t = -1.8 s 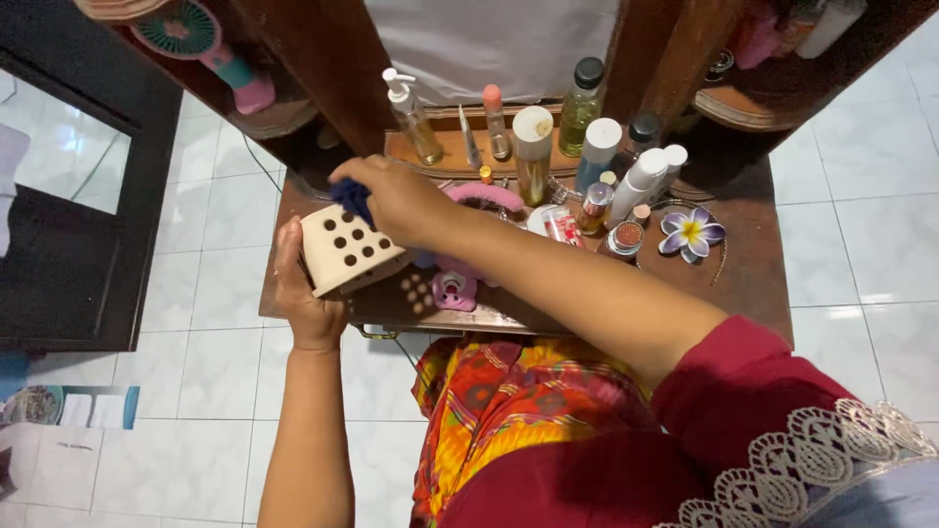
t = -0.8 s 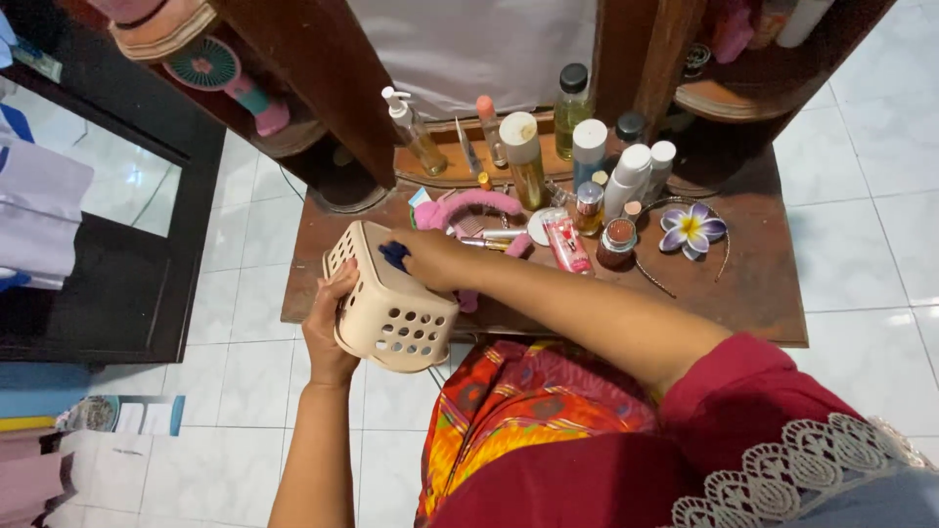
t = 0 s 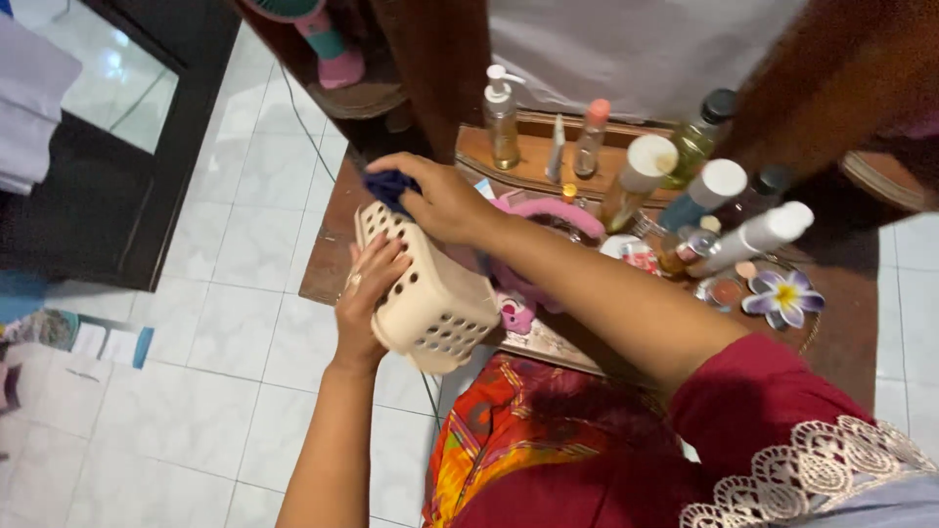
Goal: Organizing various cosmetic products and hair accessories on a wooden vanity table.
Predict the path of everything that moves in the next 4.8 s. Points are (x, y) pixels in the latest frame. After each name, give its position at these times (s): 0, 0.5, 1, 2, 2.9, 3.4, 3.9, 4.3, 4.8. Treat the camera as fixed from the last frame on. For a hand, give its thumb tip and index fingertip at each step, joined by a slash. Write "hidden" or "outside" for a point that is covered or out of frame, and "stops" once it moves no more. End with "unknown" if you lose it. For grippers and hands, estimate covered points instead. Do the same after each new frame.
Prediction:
beige perforated plastic basket: (428, 293) (406, 281) (397, 266) (363, 229) (363, 214) (388, 209) (394, 210) (401, 219) (398, 218)
navy blue cloth: (389, 188) (372, 201) (368, 201) (341, 165) (373, 138) (362, 248) (368, 240) (358, 237) (378, 243)
left hand: (416, 286)/(406, 261) (403, 276)/(411, 263) (350, 236)/(333, 216) (342, 236)/(340, 225) (314, 219)/(313, 247) (324, 239)/(339, 258) (328, 254)/(356, 283) (325, 256)/(360, 285) (335, 255)/(352, 292)
right hand: (406, 198)/(371, 176) (401, 192)/(354, 184) (394, 207)/(371, 194) (370, 175)/(325, 148) (395, 144)/(363, 122) (377, 243)/(348, 220) (385, 247)/(369, 227) (378, 241)/(348, 222) (401, 244)/(364, 224)

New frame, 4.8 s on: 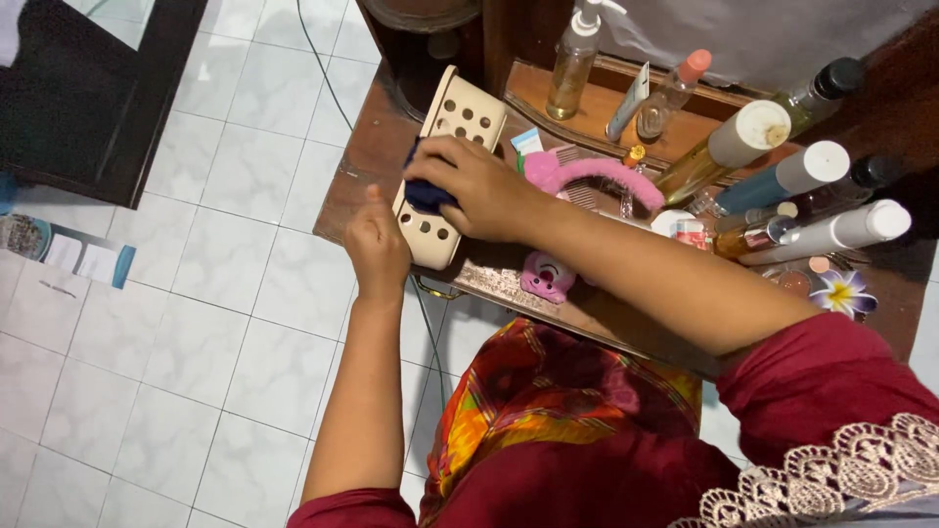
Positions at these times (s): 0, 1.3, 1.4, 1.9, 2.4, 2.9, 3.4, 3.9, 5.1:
beige perforated plastic basket: (449, 158) (543, 114) (589, 129) (662, 90) (594, 96) (551, 107) (623, 179) (613, 188) (619, 199)
navy blue cloth: (425, 185) (720, 194) (817, 177) (882, 281) outside (759, 381) (794, 380) (637, 327) (443, 210)
left hand: (375, 193)/(388, 236) (427, 177)/(469, 91) (425, 185)/(468, 93) (494, 185)/(522, 120) (475, 143)/(509, 66) (480, 130)/(484, 119) (617, 265)/(631, 250) (609, 266)/(619, 251) (430, 225)/(422, 195)
right hand: (449, 189)/(414, 161) (738, 208)/(729, 161) (823, 208)/(818, 151) (871, 324)/(863, 300) outside (778, 399)/(779, 370) (801, 389)/(799, 357) (649, 344)/(647, 322) (609, 309)/(599, 296)

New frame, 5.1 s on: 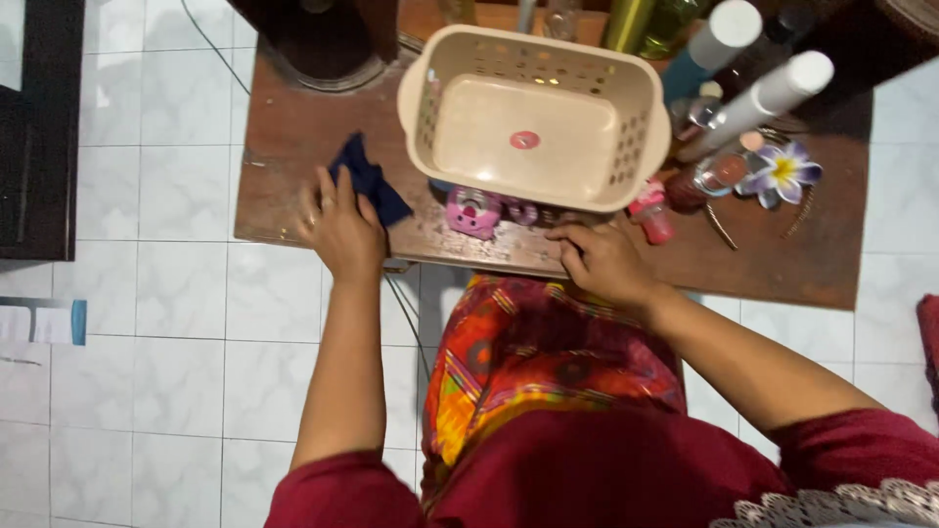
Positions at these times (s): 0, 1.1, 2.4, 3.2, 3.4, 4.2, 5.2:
beige perforated plastic basket: (534, 120) (534, 120) (534, 120) (534, 120) (534, 120) (329, 125) (290, 125)
navy blue cloth: (368, 182) (400, 112) (347, 214) (540, 256) (559, 246) (545, 251) (565, 202)
left hand: (359, 201)/(341, 170) (385, 133)/(385, 106) (343, 226)/(344, 206) (527, 274)/(521, 262) (485, 211)/(471, 209) (277, 187)/(293, 191) (403, 211)/(399, 199)
right hand: (559, 243)/(546, 232) (558, 242)/(542, 238) (561, 248)/(549, 245) (553, 270)/(536, 247) (581, 269)/(559, 245) (561, 263)/(541, 246) (580, 227)/(567, 190)

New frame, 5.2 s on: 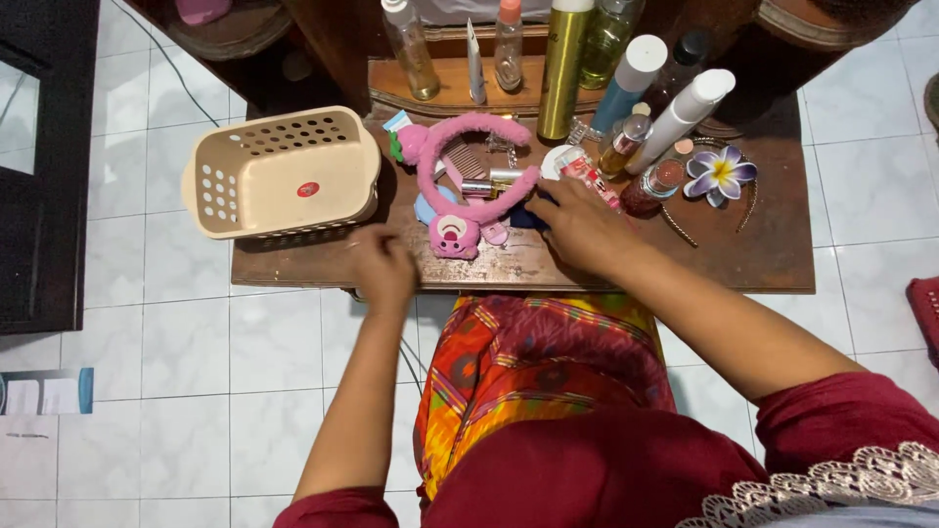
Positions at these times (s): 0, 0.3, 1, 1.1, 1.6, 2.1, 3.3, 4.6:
navy blue cloth: (527, 214) (550, 213) stops
pink plush headband: (469, 172) (469, 172) (455, 166) (457, 169) (439, 126) (249, 141) (260, 107) (252, 128)
left hand: (387, 241)/(382, 230) (419, 210)/(415, 190) (417, 210)/(411, 177) (418, 210)/(412, 176) (417, 214)/(413, 187) (425, 222)/(414, 186) (423, 216)/(415, 207) (431, 219)/(428, 220)
right hand: (548, 238)/(531, 206) (533, 225)/(530, 190) (472, 137)/(456, 122) (461, 131)/(442, 118) (444, 75)/(437, 66) (318, 139)/(318, 141) (312, 122)/(324, 116) (299, 135)/(308, 139)

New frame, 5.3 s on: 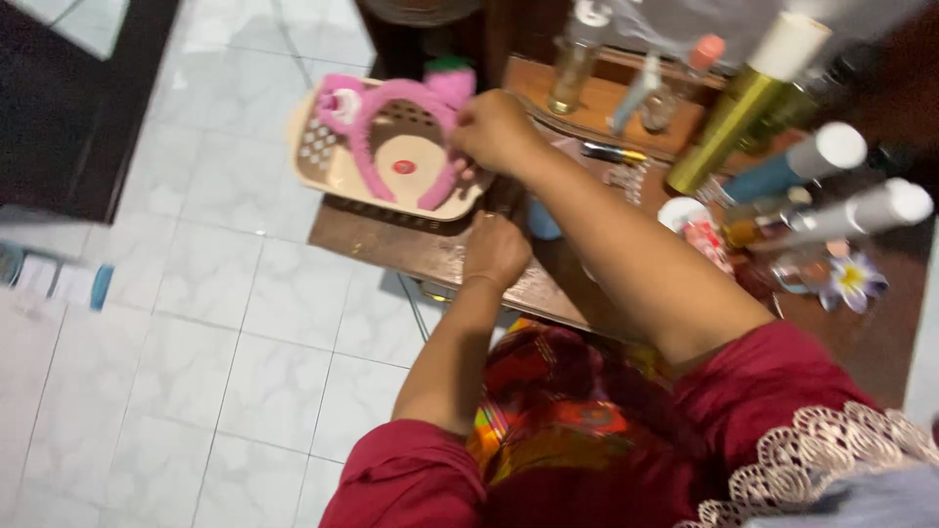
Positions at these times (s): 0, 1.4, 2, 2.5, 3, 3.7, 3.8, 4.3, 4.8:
pink plush headband: (403, 132) (435, 150) stops
gold spray can with white cap: (744, 106) (741, 136) (816, 166) outside outside outside outside outside hidden
left hand: (519, 238)/(511, 237) (532, 222)/(551, 191) (775, 250)/(756, 177) (862, 196)/(827, 132) (926, 149)/(907, 16) outside outside outside outside
right hand: (449, 137)/(446, 145) (742, 83)/(786, 47) unknown

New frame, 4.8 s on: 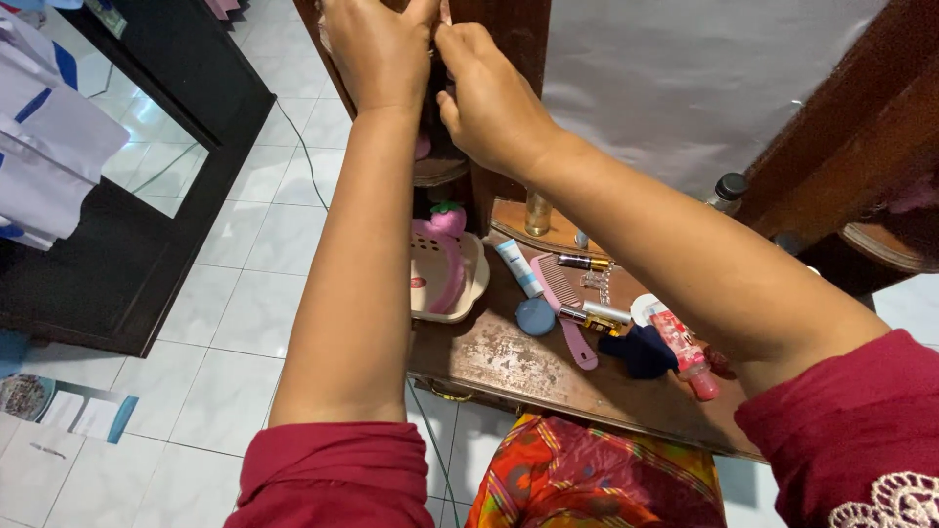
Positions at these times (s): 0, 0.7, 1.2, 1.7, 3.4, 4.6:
blue bottle with white cap: (716, 268) (716, 268) (716, 268) (716, 268) (737, 200) (540, 218)
clear pump bottle: (538, 211) (538, 211) (538, 211) (538, 211) (538, 211) (526, 179)
left hand: outside outside/(409, 10) unknown
right hand: (444, 99)/(435, 46) (460, 100)/(441, 29) (455, 111)/(438, 51) (647, 165)/(657, 175) (727, 179)/(753, 150) (529, 161)/(522, 153)

